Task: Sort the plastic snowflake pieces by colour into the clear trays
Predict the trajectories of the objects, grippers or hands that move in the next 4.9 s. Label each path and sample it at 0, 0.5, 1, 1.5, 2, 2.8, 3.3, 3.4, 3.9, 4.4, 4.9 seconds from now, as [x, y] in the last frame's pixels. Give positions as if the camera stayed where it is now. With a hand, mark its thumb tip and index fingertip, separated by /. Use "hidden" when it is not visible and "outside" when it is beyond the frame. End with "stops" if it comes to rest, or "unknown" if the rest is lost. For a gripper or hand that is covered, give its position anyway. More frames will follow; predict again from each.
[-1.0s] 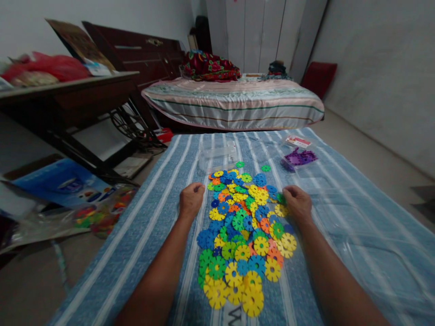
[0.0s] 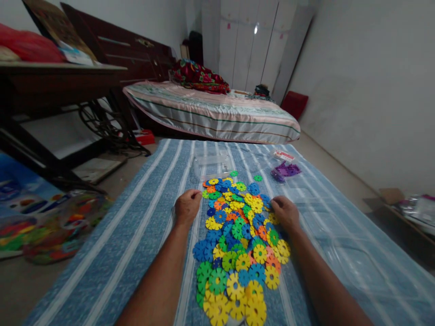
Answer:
yellow snowflake piece: hidden hidden hidden [266, 197] [267, 205] [266, 199] [301, 190] stops
yellow snowflake piece: hidden hidden hidden hidden hidden hidden hidden hidden [270, 212] [279, 203] [289, 193]
right hand: [272, 201]/[271, 203] [253, 210]/[254, 199] [256, 208]/[259, 201] [261, 196]/[264, 201] [262, 203]/[262, 205] [269, 194]/[265, 194] [286, 187]/[283, 185] [273, 196]/[270, 194] [268, 211]/[267, 210] [299, 183]/[299, 181] [247, 213]/[247, 209]

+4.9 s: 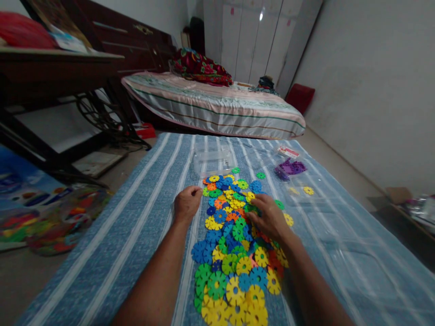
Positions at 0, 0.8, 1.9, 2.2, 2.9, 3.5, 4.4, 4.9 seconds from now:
green snowflake piece: [261, 176] [261, 176] [261, 176] [261, 176] [258, 157] [255, 164] stops
right hand: [248, 212]/[248, 208] [253, 201]/[255, 207] [259, 178]/[258, 180] [256, 169]/[255, 172] [255, 165]/[256, 161] [260, 172]/[260, 172] [234, 176]/[234, 174] [232, 175]/[235, 174]

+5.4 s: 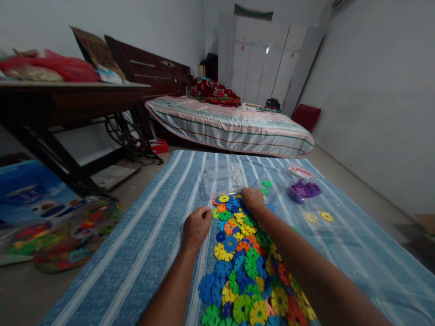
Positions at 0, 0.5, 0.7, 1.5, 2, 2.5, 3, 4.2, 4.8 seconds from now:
green snowflake piece: [253, 186] [263, 181] [269, 182] [269, 182] [269, 182] [269, 182] [269, 182] hidden hidden
yellow snowflake piece: hidden hidden hidden hidden hidden [269, 221] hidden [325, 206] [330, 217]
right hand: [246, 194]/[245, 195] [268, 182]/[264, 188] [268, 197]/[268, 205] [291, 221]/[286, 223] [272, 226]/[269, 222] [269, 226]/[267, 219] [261, 228]/[261, 222] [322, 206]/[317, 201] [276, 222]/[272, 220]

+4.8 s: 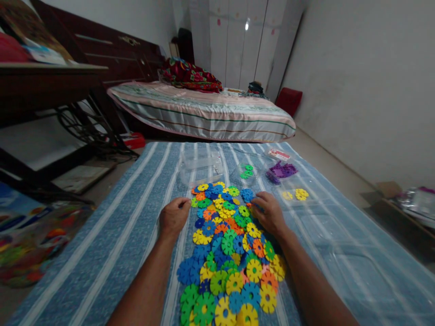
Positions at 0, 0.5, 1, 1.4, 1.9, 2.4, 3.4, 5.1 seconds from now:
orange snowflake piece: hidden hidden hidden hidden [207, 216] [208, 213] [196, 178] [202, 176]
left hand: [189, 202]/[191, 202] [189, 202]/[191, 203] [191, 203]/[194, 204] [210, 216]/[208, 214] [210, 222]/[212, 212] [210, 218]/[208, 212] [194, 173]/[193, 178] unknown

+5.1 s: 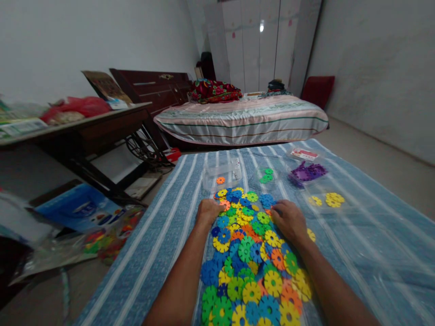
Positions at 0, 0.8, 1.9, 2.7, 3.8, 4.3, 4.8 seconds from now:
orange snowflake piece: hidden [222, 171] [225, 181] [225, 181] hidden hidden hidden
orange snowflake piece: hidden [214, 195] [217, 197] hidden [223, 178] stops

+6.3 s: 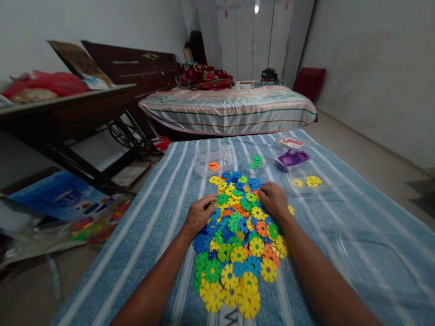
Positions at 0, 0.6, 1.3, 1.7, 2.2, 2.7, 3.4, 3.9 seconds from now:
yellow snowflake piece: hidden hidden hidden hidden hidden [274, 269] [285, 256] [303, 195]
left hand: [217, 205]/[219, 202] [213, 226]/[217, 222] [210, 233]/[216, 228] [210, 235]/[215, 228] stops
right hand: [260, 190]/[258, 191] [262, 194]/[260, 193] [269, 242]/[266, 238] [272, 247]/[268, 239] [272, 248]/[267, 240] [269, 278]/[270, 261] [288, 243]/[290, 248] [281, 224]/[279, 223]

